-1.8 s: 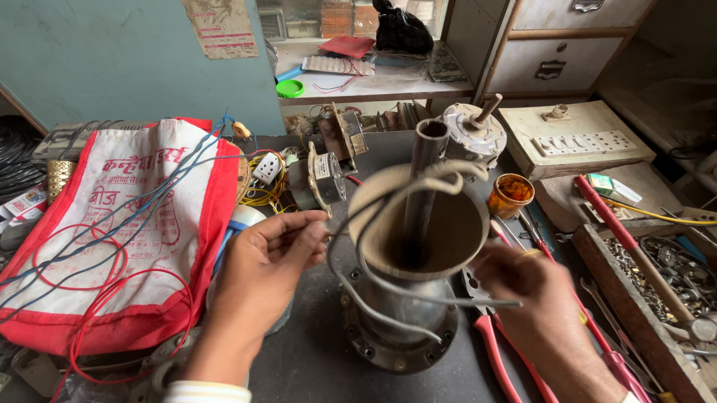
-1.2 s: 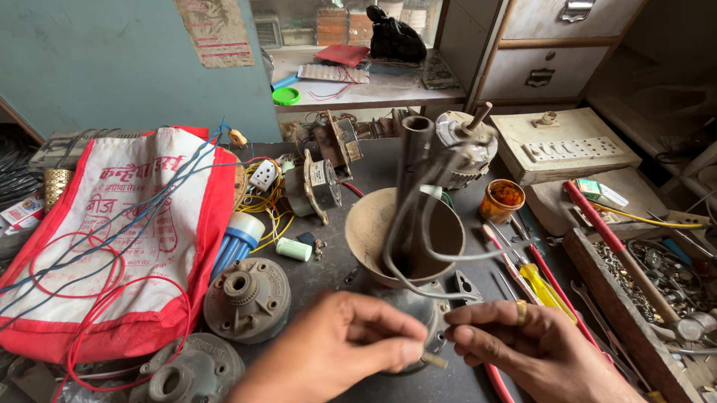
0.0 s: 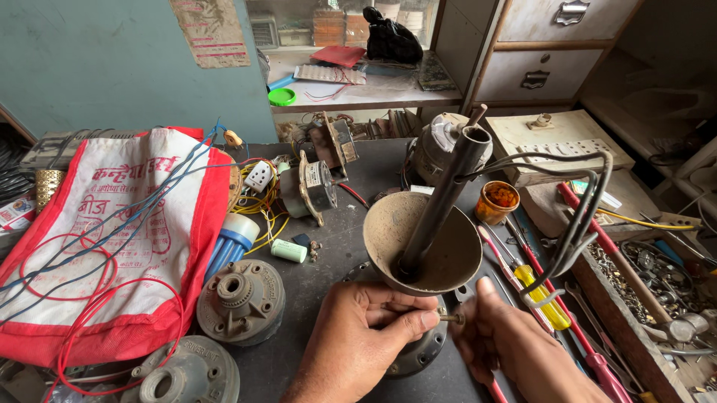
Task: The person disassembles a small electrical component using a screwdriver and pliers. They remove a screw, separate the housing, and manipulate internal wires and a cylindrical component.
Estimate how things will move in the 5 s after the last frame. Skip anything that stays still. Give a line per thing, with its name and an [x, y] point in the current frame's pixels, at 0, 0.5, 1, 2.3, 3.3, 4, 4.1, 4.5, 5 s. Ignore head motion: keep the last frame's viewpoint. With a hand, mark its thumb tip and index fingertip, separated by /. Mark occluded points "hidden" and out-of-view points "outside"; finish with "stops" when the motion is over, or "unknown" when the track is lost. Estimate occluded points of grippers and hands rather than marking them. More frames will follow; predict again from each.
fan downrod with two black canopy cups: [419, 246] [416, 246] [415, 243] [405, 215] [522, 144] [504, 236] [506, 235] [492, 232] [564, 188]
round ceiling fan motor: [406, 341] [406, 341] [406, 341] [406, 341] [406, 341] [393, 320] [392, 320] [394, 319] [391, 314]
pale green cylindrical capacitor with wires: hidden hidden hidden hidden [403, 255] [403, 255] [403, 255] [401, 255] [364, 251]
metal bolt: [450, 318] [448, 319] [452, 331] hidden hidden hidden hidden hidden [491, 310]
left hand: [431, 317]/[432, 305] [429, 319]/[432, 306] [435, 318]/[436, 308] [436, 295]/[367, 217] [355, 232]/[354, 218] [390, 316]/[375, 273] [390, 316]/[384, 270] [391, 314]/[383, 282] [392, 311]/[378, 286]
right hand: [488, 282]/[460, 325] [511, 269]/[473, 362] [463, 301]/[449, 301] [453, 293]/[441, 240] [544, 212]/[536, 224] [535, 269]/[539, 264] [534, 264]/[536, 260] [532, 271]/[529, 245] [611, 248]/[602, 251]

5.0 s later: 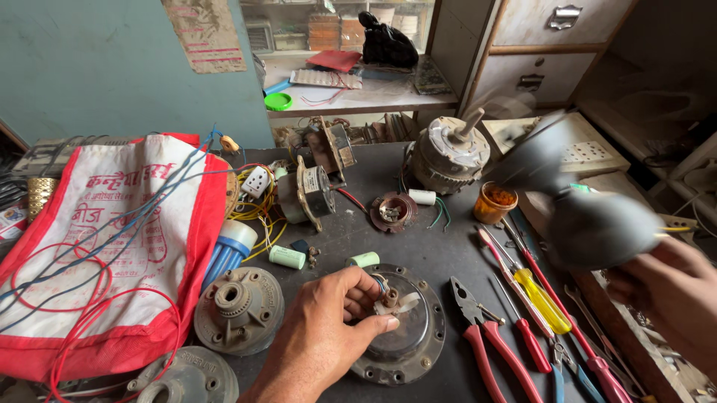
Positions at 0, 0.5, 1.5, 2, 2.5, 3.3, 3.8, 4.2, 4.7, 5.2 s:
fan downrod with two black canopy cups: [566, 196] [592, 218] [551, 232] stops
round ceiling fan motor: [392, 329] [395, 329] [395, 334] [395, 333] [395, 333] [397, 334] stops
small red-handled screwdriver: [523, 329] [523, 329] [529, 330] [470, 362] [444, 369] [444, 370] [441, 379] [435, 375] [443, 375] [447, 385]
right hand: [614, 256]/[605, 259] [608, 259]/[620, 258] [523, 345]/[529, 315] [481, 364]/[475, 356] [459, 358]/[451, 371] [457, 357]/[448, 374] [453, 361]/[436, 375] [442, 366]/[434, 349] [442, 374]/[438, 357] [435, 371]/[438, 359]

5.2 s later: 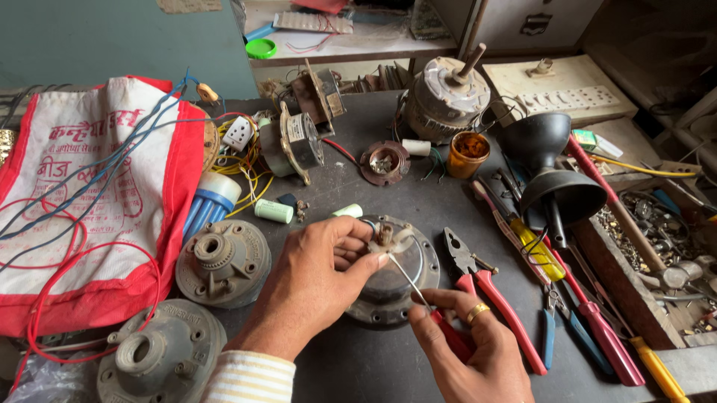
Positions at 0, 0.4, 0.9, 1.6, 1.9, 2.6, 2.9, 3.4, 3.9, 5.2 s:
small red-handled screwdriver: [436, 315] [435, 299] [426, 315] [440, 329] [468, 292] [466, 295] [464, 302] [483, 287] [452, 267] [469, 257]
translucent plastic terminal block with capacitor clip: [389, 244] [391, 244] [391, 248] [391, 254] [392, 259] [388, 254] [389, 254] [391, 257] [396, 266] [403, 260]
left hand: [383, 257]/[373, 233] [383, 258]/[373, 233] [384, 263]/[376, 238] [381, 268]/[374, 240] [382, 271]/[375, 241] [377, 265]/[369, 240] [379, 267]/[371, 242] [380, 270]/[372, 242] [379, 264]/[376, 256] [397, 285]/[392, 261]
right hand: [424, 310]/[428, 299] [430, 296]/[430, 297] [431, 304]/[425, 303] [429, 322]/[436, 311] [435, 295]/[445, 277] [443, 307]/[453, 303] [449, 326]/[462, 302] [447, 298]/[453, 285] [413, 275]/[416, 260] [426, 256]/[420, 246]

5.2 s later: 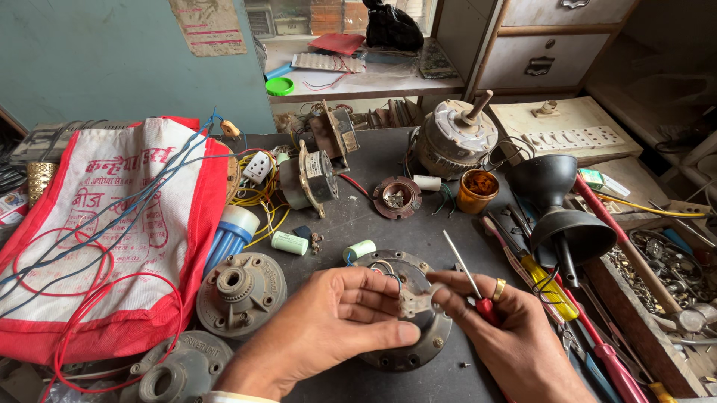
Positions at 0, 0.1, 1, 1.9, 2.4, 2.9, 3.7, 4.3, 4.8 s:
small red-handled screwdriver: [481, 300] [478, 294] [439, 262] [460, 260] [467, 305] [460, 305] [464, 305] [453, 305] [454, 297]
translucent plastic terminal block with capacitor clip: [416, 302] [411, 293] [389, 249] [375, 268] [373, 258] [376, 261] stops
pale green cylindrical capacitor with wires: [360, 251] [360, 251] [358, 249] [356, 250] [359, 246] [345, 255] stops
left hand: [411, 330]/[406, 304] [412, 317]/[401, 301] [387, 264]/[381, 280] [370, 248]/[369, 236] [353, 238]/[360, 240] [361, 239]/[366, 240] [372, 243]/[368, 241] [370, 244]/[369, 246] [372, 245]/[372, 247]
right hand: [439, 298]/[431, 286] [438, 294]/[432, 273] [402, 257]/[393, 246] [452, 265]/[441, 258] [449, 303]/[445, 292] [440, 308]/[441, 292] [444, 305]/[443, 293] [435, 317]/[434, 290] [440, 300]/[438, 278]

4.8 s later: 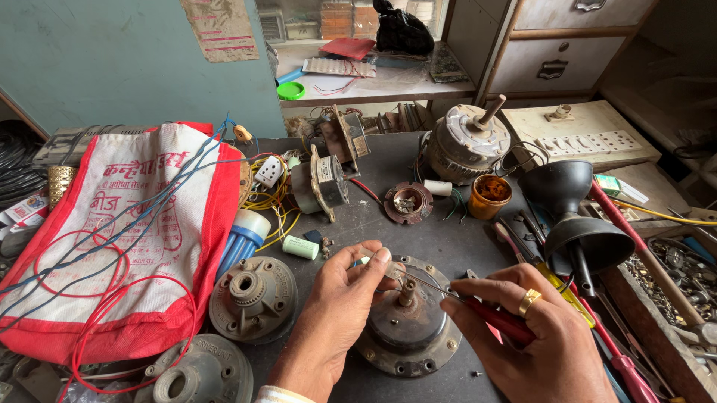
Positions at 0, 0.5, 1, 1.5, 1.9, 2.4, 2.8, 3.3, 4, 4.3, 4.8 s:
small red-handled screwdriver: [470, 305] [471, 308] [473, 306] [467, 285] [483, 282] [480, 282] [471, 281] [441, 336] [517, 313] [490, 325] [498, 273]
translucent plastic terminal block with capacitor clip: [393, 270] [393, 269] [394, 265] [396, 251] [423, 248] [425, 252] [405, 251] [392, 259] stops
left hand: [387, 250]/[386, 252] [385, 250]/[384, 250] [385, 251]/[386, 249] [412, 251]/[399, 232] [419, 277]/[402, 237] [417, 272]/[411, 251] [413, 258]/[414, 260] [389, 253]/[389, 255] [390, 253]/[390, 255] [393, 253]/[393, 254] [385, 251]/[391, 258]
right hand: [457, 307]/[455, 284] [462, 315]/[460, 304] [464, 316]/[465, 290] [424, 282]/[423, 271] [447, 266]/[438, 275] [444, 262]/[428, 276] [432, 266]/[422, 276] [404, 353]/[401, 323] [482, 327]/[483, 320] [468, 335]/[478, 329] [525, 281]/[504, 274]

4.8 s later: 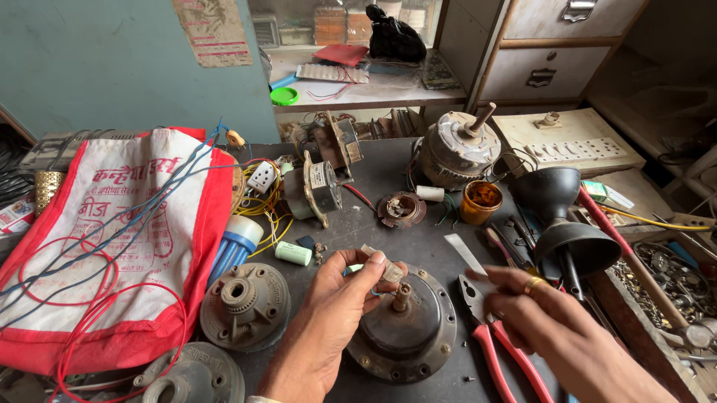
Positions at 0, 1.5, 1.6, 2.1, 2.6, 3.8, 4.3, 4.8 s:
small red-handled screwdriver: [488, 278] [473, 305] [474, 306] [478, 310] [478, 310] [467, 312] [461, 312] [466, 315]
right hand: [515, 285]/[495, 278] [461, 313]/[452, 293] [456, 317]/[450, 292] [460, 304]/[456, 294] [461, 306]/[458, 293] [444, 309]/[446, 310] [461, 296]/[461, 311] [448, 313]/[451, 312]

